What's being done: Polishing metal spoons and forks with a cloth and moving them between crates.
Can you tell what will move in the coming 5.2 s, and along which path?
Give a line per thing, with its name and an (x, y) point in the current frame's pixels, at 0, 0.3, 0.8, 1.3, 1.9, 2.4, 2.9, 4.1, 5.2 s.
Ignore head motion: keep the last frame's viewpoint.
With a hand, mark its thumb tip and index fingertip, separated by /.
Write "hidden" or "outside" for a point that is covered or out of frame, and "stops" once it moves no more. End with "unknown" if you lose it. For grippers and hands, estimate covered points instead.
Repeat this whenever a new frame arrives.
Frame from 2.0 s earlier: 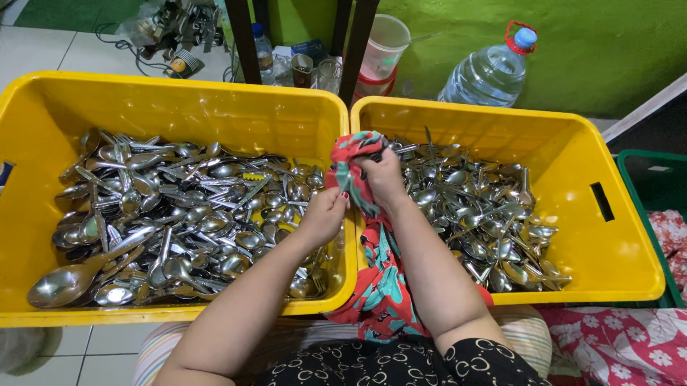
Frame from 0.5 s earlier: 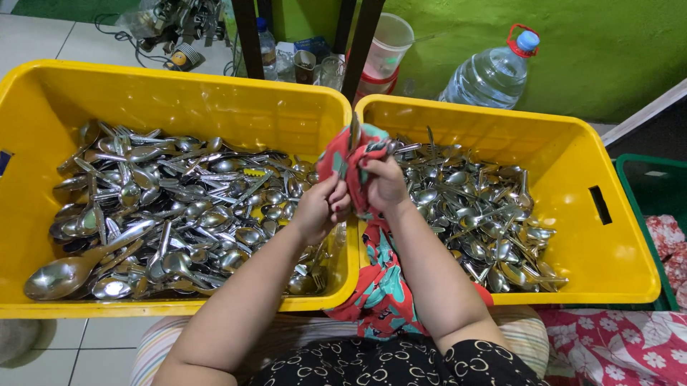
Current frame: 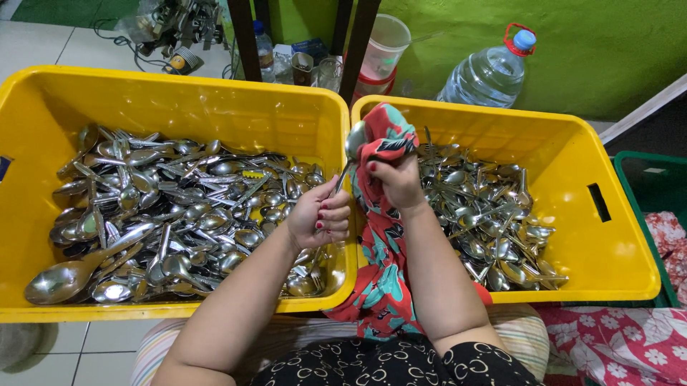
red and teal floral cloth: (380, 227) (377, 237) (381, 226) (379, 235) (376, 242) (376, 243) (376, 249) (378, 237) (375, 242)
metal spoon: (346, 167) (357, 186) (337, 166) (348, 184) (349, 164) (351, 186) (346, 201) (332, 132) (367, 160)
left hand: (335, 173)/(320, 205) (351, 191)/(341, 216) (334, 186)/(335, 205) (345, 196)/(348, 207) (337, 189)/(336, 200) (345, 180)/(343, 160) (321, 171)/(327, 179) (318, 166)/(308, 162) (349, 193)/(354, 202)
right hand: (363, 164)/(375, 157) (364, 147)/(370, 163) (420, 150)/(405, 135) (362, 163)/(367, 154) (345, 172)/(347, 159) (353, 176)/(352, 167) (342, 188)/(339, 184) (366, 148)/(372, 143) (356, 155)/(358, 154)

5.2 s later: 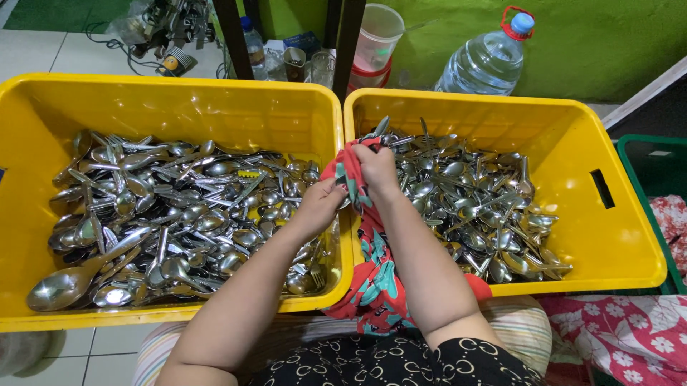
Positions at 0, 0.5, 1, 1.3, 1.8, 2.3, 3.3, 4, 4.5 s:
red and teal floral cloth: (371, 238) (376, 232) (373, 233) (372, 237) (372, 236) (380, 230) (377, 226) (384, 208) (379, 222)
metal spoon: (361, 155) (367, 180) (352, 186) (345, 156) (356, 153) (344, 173) hidden hidden hidden
left hand: (343, 190)/(349, 199) (352, 199)/(351, 211) (340, 192)/(345, 207) (334, 184)/(343, 191) (337, 186)/(345, 197) (322, 181)/(327, 188) (307, 210)/(288, 191) (316, 206)/(305, 206) (315, 216)/(306, 218)
right hand: (349, 150)/(351, 149) (381, 131)/(384, 135) (380, 133)/(375, 134) (350, 157)/(353, 149) (350, 150)/(357, 144) (373, 137)/(376, 140) (376, 133)/(380, 136) (380, 142)/(372, 144) (377, 162)/(367, 146)

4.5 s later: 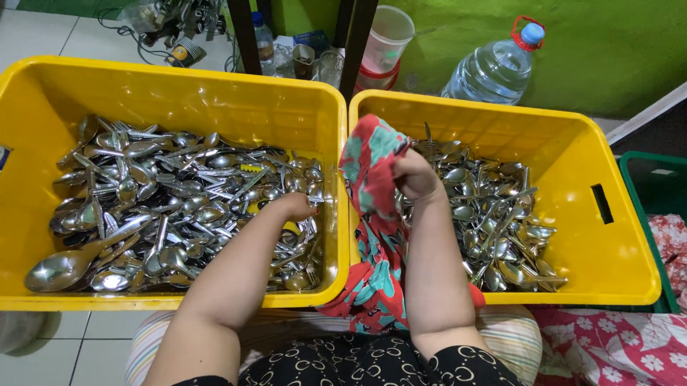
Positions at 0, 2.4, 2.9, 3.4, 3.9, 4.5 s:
red and teal floral cloth: (378, 223) (383, 209) (379, 209) (369, 221) (372, 229) (371, 232)
metal spoon: hidden hidden (285, 151) (302, 155) (322, 156) (349, 158)
left hand: (315, 214)/(306, 215) (292, 233)/(288, 226) (285, 146)/(283, 148) (313, 165)/(300, 141) (350, 175)/(328, 131) (341, 180)/(344, 174)
right hand: (379, 164)/(370, 148) (454, 183)/(455, 174) (382, 178)/(382, 168) (356, 169)/(354, 158) (356, 154)/(348, 138) (360, 162)/(359, 154)

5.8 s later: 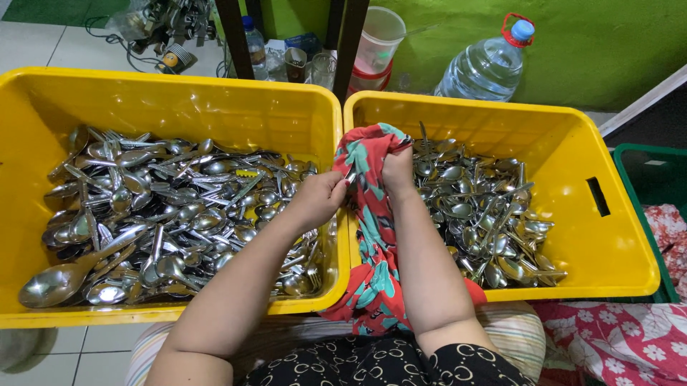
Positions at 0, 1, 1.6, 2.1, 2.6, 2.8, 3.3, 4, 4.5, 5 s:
red and teal floral cloth: (374, 227) (370, 226) (372, 229) (368, 239) (375, 229) (378, 227) (375, 231) (372, 234) (372, 236) (368, 244)
metal spoon: (351, 176) (349, 178) (354, 170) (345, 152) (350, 173) (354, 170) (348, 166) (360, 152) (350, 156) (322, 165)
left hand: (345, 185)/(342, 196) (344, 184)/(340, 198) (348, 184)/(345, 194) (335, 173)/(336, 182) (344, 183)/(341, 194) (346, 183)/(342, 193) (340, 176)/(340, 188) (334, 158)/(333, 156) (336, 165)/(342, 174) (325, 154)/(324, 163)
right hand: (361, 147)/(367, 142) (357, 143)/(357, 136) (378, 134)/(373, 148) (351, 155)/(348, 166) (359, 152)/(363, 138) (369, 139)/(372, 136) (371, 153)/(370, 162) (377, 146)/(367, 155) (362, 150)/(352, 157) (334, 184)/(328, 184)

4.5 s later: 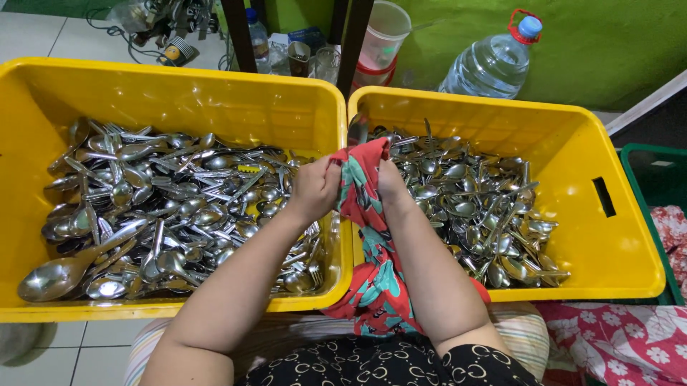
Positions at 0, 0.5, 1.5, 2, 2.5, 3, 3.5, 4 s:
red and teal floral cloth: (374, 234) (370, 242) (362, 237) (367, 225) (368, 220) (368, 220) (368, 223) (361, 223)
metal spoon: (353, 152) (324, 161) (330, 125) hidden hidden hidden hidden hidden
left hand: (339, 162)/(344, 171) (327, 150)/(326, 159) (289, 130)/(290, 116) (310, 227)/(290, 210) (290, 242)/(287, 228) (279, 233)/(283, 228) (290, 208)/(286, 211) (309, 187)/(303, 193)
right hand: (365, 147)/(355, 154) (336, 181)/(330, 181) (332, 165)/(336, 168) (364, 139)/(353, 142) (369, 140)/(348, 126) (365, 133)/(342, 161) (361, 141)/(346, 166) (349, 149)/(342, 169)

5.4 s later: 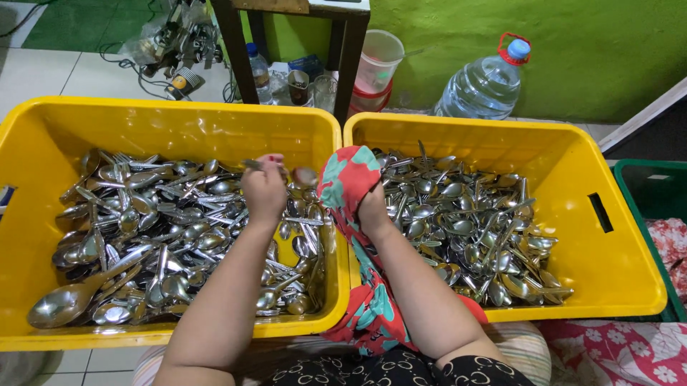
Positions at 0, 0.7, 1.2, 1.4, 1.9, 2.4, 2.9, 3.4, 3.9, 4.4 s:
red and teal floral cloth: (361, 247) (375, 248) (376, 252) (377, 248) (373, 248) (378, 243) (383, 244) (376, 248) stops
metal spoon: (281, 172) (346, 200) (359, 223) (361, 212) (354, 213) (352, 206) (359, 188) (350, 202) (350, 200) (346, 207)
left hand: (274, 161)/(288, 164) (362, 211)/(360, 182) (358, 226)/(339, 222) (350, 217)/(346, 209) (351, 223)/(359, 210) (351, 210)/(362, 219) (348, 204)/(352, 218) (353, 210)/(354, 223) stops
right hand: (348, 185)/(348, 171) (369, 175)/(364, 165) (379, 168)/(371, 159) (386, 172)/(378, 162) (377, 170)/(370, 162) (384, 163)/(385, 168) (405, 146)/(397, 159) (365, 177)/(375, 151) (375, 161)/(368, 164) (363, 175)/(364, 158)

